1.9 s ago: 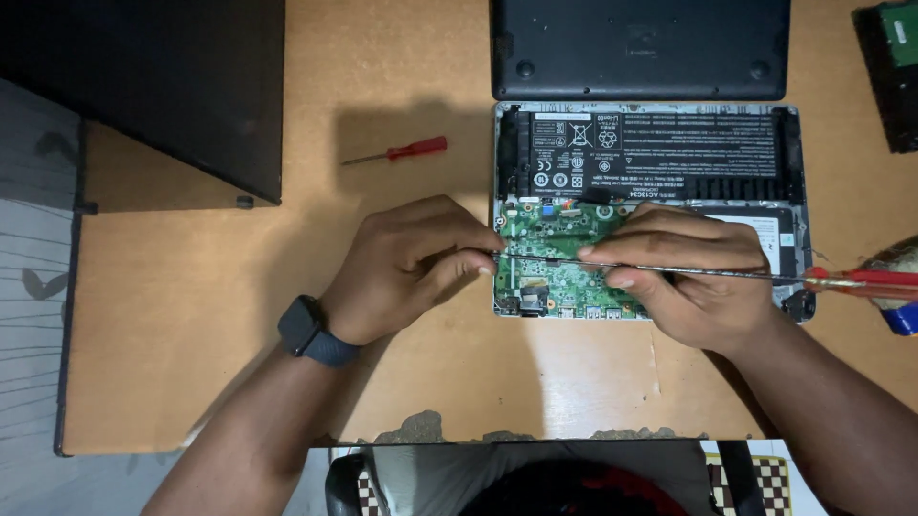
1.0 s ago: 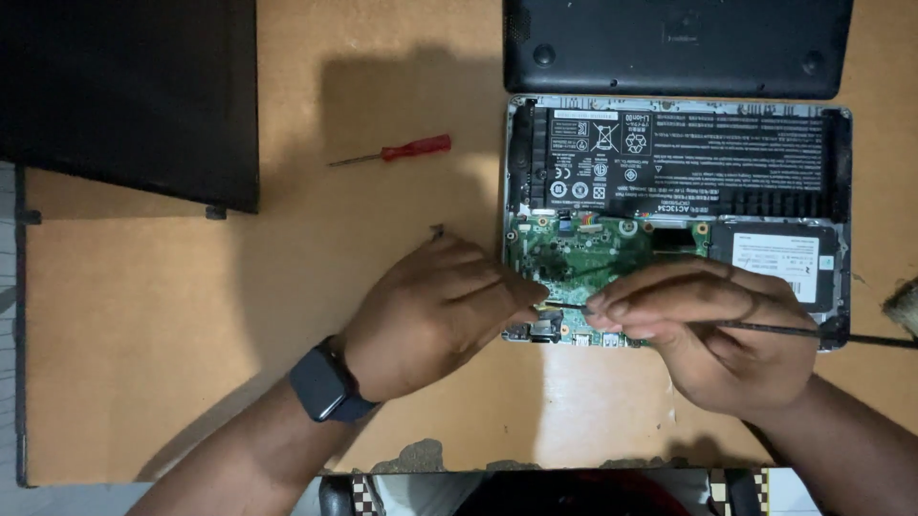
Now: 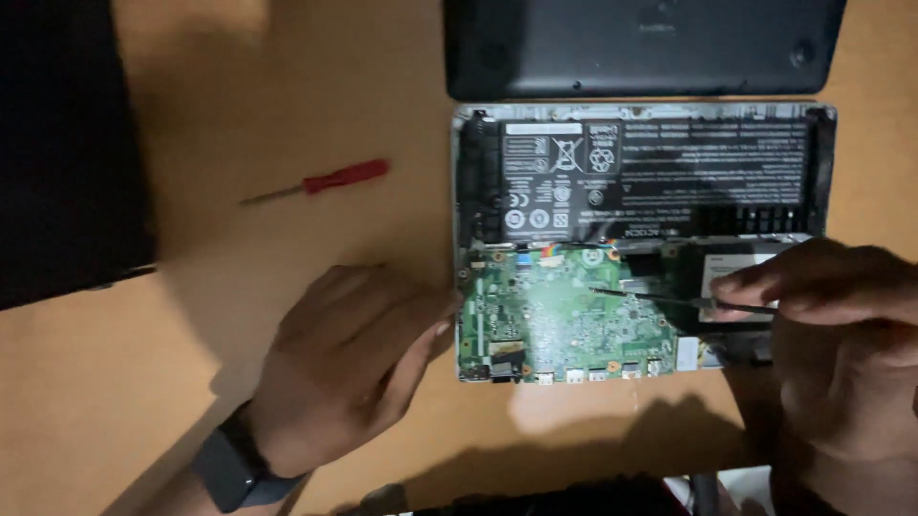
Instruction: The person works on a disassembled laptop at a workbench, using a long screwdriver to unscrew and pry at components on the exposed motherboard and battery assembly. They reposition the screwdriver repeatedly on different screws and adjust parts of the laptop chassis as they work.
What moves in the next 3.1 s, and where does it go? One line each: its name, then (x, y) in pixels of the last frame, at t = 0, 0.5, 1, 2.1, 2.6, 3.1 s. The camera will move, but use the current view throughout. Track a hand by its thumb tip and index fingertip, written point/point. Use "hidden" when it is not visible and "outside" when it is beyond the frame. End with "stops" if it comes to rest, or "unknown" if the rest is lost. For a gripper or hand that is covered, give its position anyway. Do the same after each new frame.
long screwdriver with red handle: (767, 310) (848, 342) (884, 323) (885, 380) outside outside
left hand: (437, 327)/(453, 306) (426, 320)/(444, 315) (418, 319)/(435, 317) (461, 357)/(474, 329) (460, 366)/(473, 333) (455, 366)/(473, 338)
right hand: (884, 338)/(802, 310) (885, 336)/(822, 337) outside/(853, 303) (791, 388)/(762, 356) (865, 453)/(834, 419) outside

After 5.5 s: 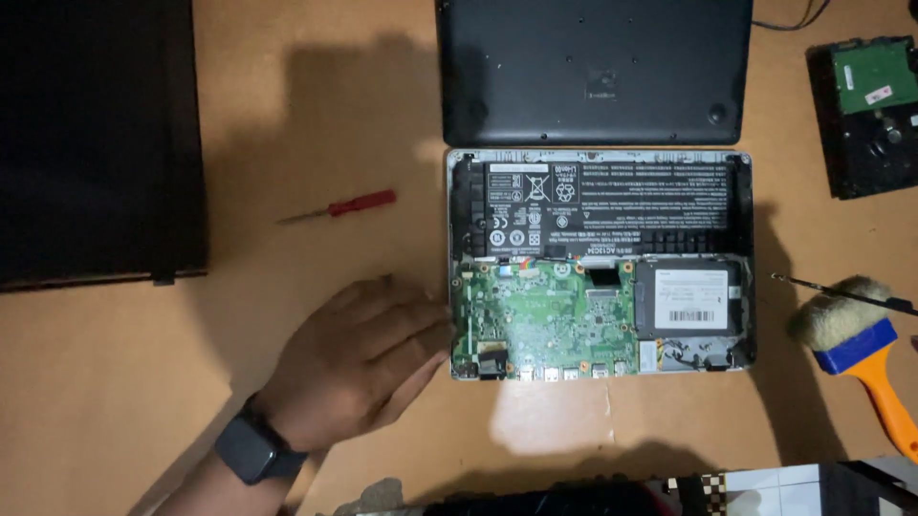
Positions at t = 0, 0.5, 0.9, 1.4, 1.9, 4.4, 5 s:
long screwdriver with red handle: hidden outside (882, 275) (656, 201) (689, 203) outside outside
left hand: (446, 354)/(453, 333) (435, 355)/(446, 341) (453, 355)/(463, 327) (432, 375)/(445, 353) (423, 353)/(424, 359) (427, 407)/(456, 358) (910, 376)/outside

